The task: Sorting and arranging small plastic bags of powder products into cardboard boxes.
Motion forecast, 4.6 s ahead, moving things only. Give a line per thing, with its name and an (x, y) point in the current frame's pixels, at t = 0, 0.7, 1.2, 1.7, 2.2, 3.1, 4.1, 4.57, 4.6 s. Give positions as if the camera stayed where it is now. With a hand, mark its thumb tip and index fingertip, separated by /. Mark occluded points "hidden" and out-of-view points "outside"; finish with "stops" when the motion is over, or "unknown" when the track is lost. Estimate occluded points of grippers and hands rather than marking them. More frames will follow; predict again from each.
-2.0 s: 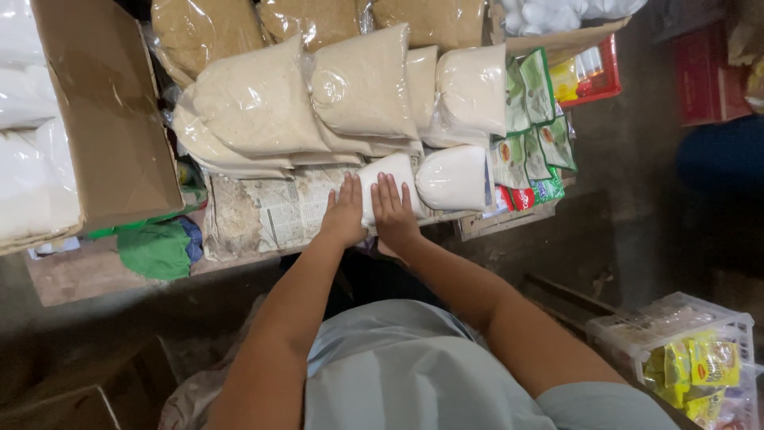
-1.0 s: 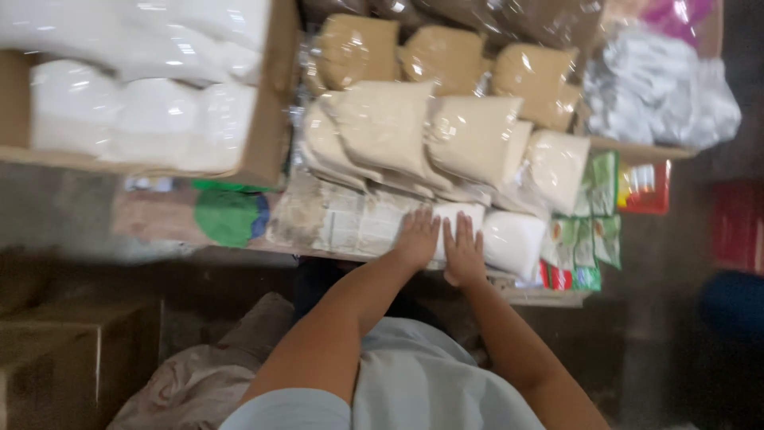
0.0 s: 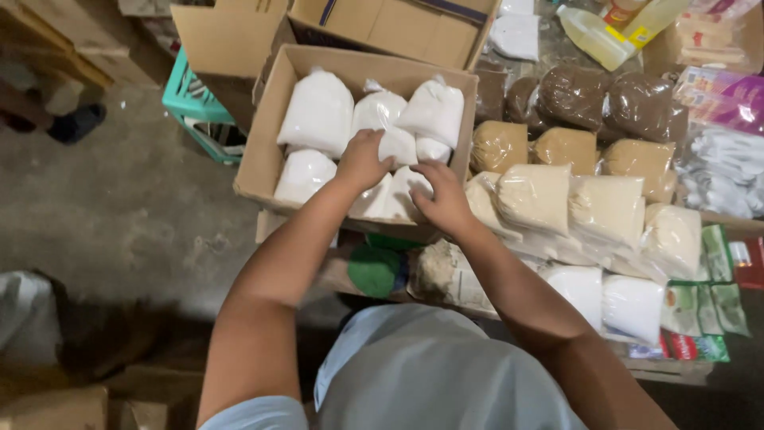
white powder bag: (382, 117) (394, 145) (388, 138) (482, 152) (536, 304) (503, 285) (510, 291) stops
left hand: (392, 155)/(385, 129) (399, 106)/(385, 105) (387, 112)/(378, 113) (411, 94)/(417, 102) (545, 304)/(520, 270) (514, 291)/(489, 268) (552, 277)/(537, 244) (383, 128)/(359, 99) (374, 124)/(348, 94)
right hand: (412, 192)/(413, 168) (413, 210)/(416, 193) (409, 207)/(409, 187) (492, 216)/(496, 157) (577, 305)/(563, 288) (533, 306)/(535, 274) (524, 271)/(513, 251) (436, 178)/(429, 154) (428, 177)/(420, 152)

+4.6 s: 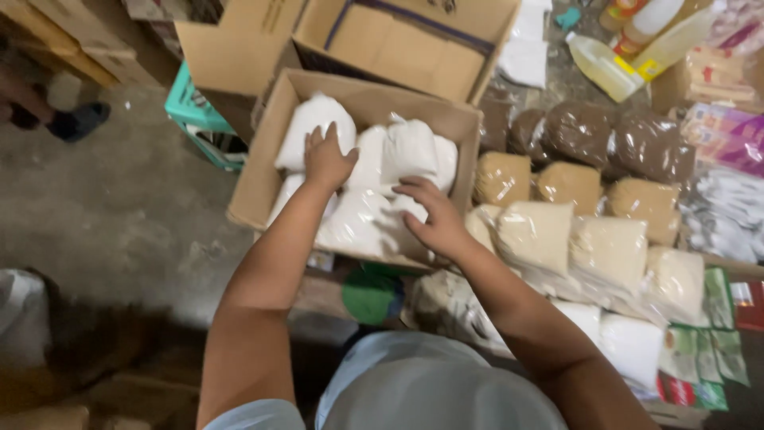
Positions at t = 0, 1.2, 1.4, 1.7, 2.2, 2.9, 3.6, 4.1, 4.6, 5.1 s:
white powder bag: (315, 131) (343, 147) (385, 141) (500, 217) (479, 341) (450, 314) (457, 305) (456, 311) stops
white powder bag: (358, 220) (358, 220) (358, 220) (358, 220) (358, 220) (358, 220) (358, 220) (358, 220) (358, 220) (369, 237)
left hand: (360, 152)/(335, 121) (349, 169)/(335, 119) (391, 172)/(351, 114) (501, 241)/(431, 183) (487, 348)/(470, 334) (473, 327)/(435, 314) (506, 344)/(493, 312) (463, 254)/(460, 239) (384, 218)/(368, 201) (396, 222)/(368, 207)
right hand: (406, 214)/(398, 189) (414, 232)/(406, 208) (421, 238)/(438, 192) (530, 297)/(549, 224) (521, 341)/(522, 331) (531, 362)/(519, 324) (517, 339)/(514, 308) (471, 252)/(467, 232) (416, 229)/(413, 211) (405, 240)/(404, 223)

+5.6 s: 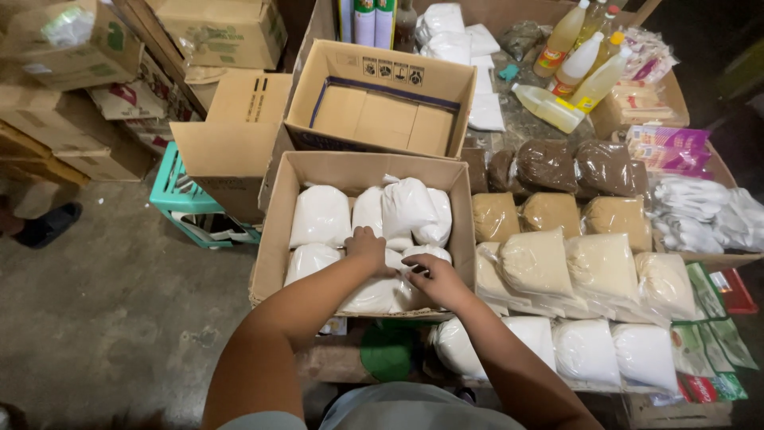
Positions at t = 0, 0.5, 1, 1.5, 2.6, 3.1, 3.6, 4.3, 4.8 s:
white powder bag: (372, 287) (375, 286) (379, 275) (443, 215) (483, 333) (476, 331) (475, 330) (476, 340) (476, 340)
white powder bag: (310, 263) (310, 263) (310, 263) (310, 263) (310, 263) (310, 263) (310, 263) (310, 263) (334, 279)
left hand: (397, 279)/(377, 248) (396, 281)/(370, 244) (395, 284)/(381, 233) (430, 222)/(378, 188) (490, 332)/(461, 315) (492, 344)/(463, 315) (505, 364)/(480, 321) (383, 232)/(375, 218) (339, 244)/(333, 237)
right hand: (408, 276)/(403, 263) (410, 279)/(405, 266) (413, 272)/(409, 260) (500, 260)/(477, 218) (518, 343)/(517, 319) (512, 341)/(510, 313) (504, 341)/(521, 302) (444, 246)/(448, 246) (417, 269)/(413, 252)

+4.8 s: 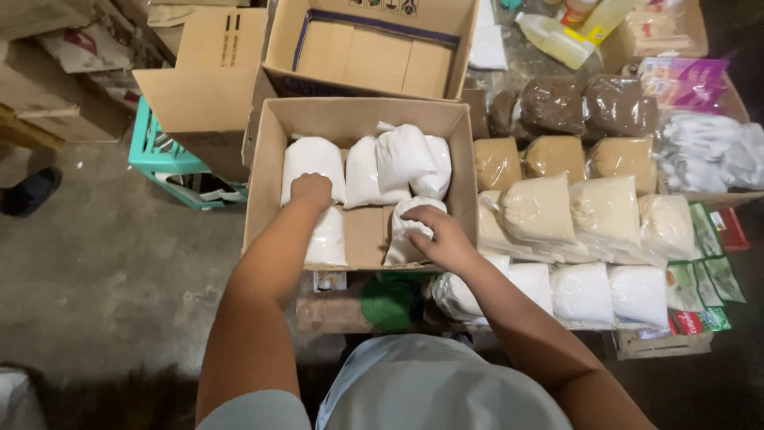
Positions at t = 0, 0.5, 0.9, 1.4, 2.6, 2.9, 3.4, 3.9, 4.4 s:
white powder bag: (326, 236) (342, 205) (481, 218) (625, 298) (550, 280) stops
white powder bag: (313, 165) (313, 165) (313, 165) (313, 165) (313, 165) (313, 165) (313, 165) (313, 165) (334, 166)
left hand: (329, 202)/(323, 194) (338, 178)/(329, 178) (511, 164)/(492, 166) (643, 260)/(628, 257) (516, 318)/(510, 264) (517, 316)/(512, 261) (555, 250)/(552, 244) (370, 174)/(359, 155) (329, 145)/(313, 131)
right hand: (410, 236)/(406, 218) (409, 232)/(409, 206) (503, 235)/(506, 185) (660, 292)/(623, 283) (533, 291)/(550, 257) (536, 293)/(547, 255) (569, 242)/(557, 218) (441, 205)/(437, 186) (393, 189)/(392, 178)

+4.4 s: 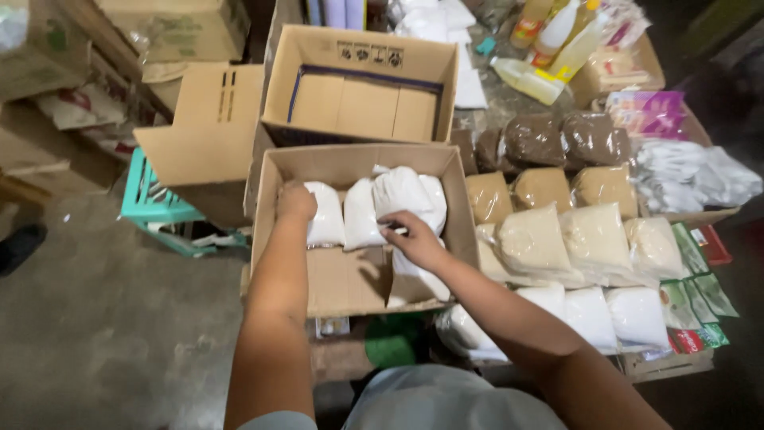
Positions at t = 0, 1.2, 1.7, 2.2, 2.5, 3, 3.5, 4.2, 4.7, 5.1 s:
white powder bag: (321, 214) (449, 187) (616, 258) (609, 308) (578, 294) (587, 294) (592, 300) stops
white powder bag: (415, 277) (415, 277) (415, 277) (415, 277) (415, 277) (415, 277) (415, 277) (417, 252) (414, 256) (486, 223)
left hand: (315, 194)/(298, 182) (452, 190)/(449, 186) (634, 231)/(613, 224) (574, 311)/(563, 293) (554, 333)/(546, 290) (535, 326)/(542, 289) (596, 275)/(586, 260) (421, 230)/(395, 236) (402, 220)/(396, 224) (461, 208)/(445, 232)
right hand: (383, 233)/(380, 222) (493, 213)/(461, 199) (705, 314)/(619, 266) (654, 307)/(627, 297) (613, 281)/(605, 274) (593, 301)/(594, 274) (575, 286)/(573, 265) (501, 225)/(499, 206) (512, 228)/(511, 211) (521, 238)/(527, 212)

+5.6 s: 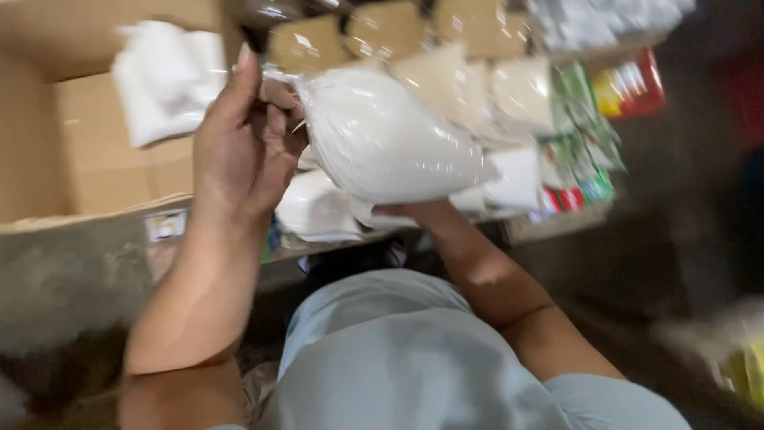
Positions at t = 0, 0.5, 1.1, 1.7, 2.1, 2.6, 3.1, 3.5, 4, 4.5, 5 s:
white powder bag: (388, 135) (517, 190) (512, 177) (514, 176) (514, 175) (516, 171) stops
small white powder bags: (177, 62) (177, 62) (177, 62) (177, 62) (177, 62) (177, 62) (177, 62) (177, 62) (177, 62) (175, 65) (138, 51)
left hand: (236, 61)/(272, 103) (452, 198)/(450, 198) (454, 226)/(477, 193) (456, 216)/(475, 188) (457, 216)/(473, 190) (450, 207)/(465, 180) (408, 214)/(409, 174) (241, 178)/(226, 151) (100, 140)/(85, 114) (149, 108)/(132, 81) (31, 38)/(115, 30)
right hand: (375, 217)/(385, 155) (539, 202)/(536, 183) (528, 172)/(549, 147) (486, 174)/(513, 145) (489, 169)/(498, 145) (485, 174)/(496, 147) (414, 191)/(410, 165) (266, 170)/(249, 149) (152, 82)/(146, 37) (169, 70)/(168, 65) (102, 21)/(77, 5)

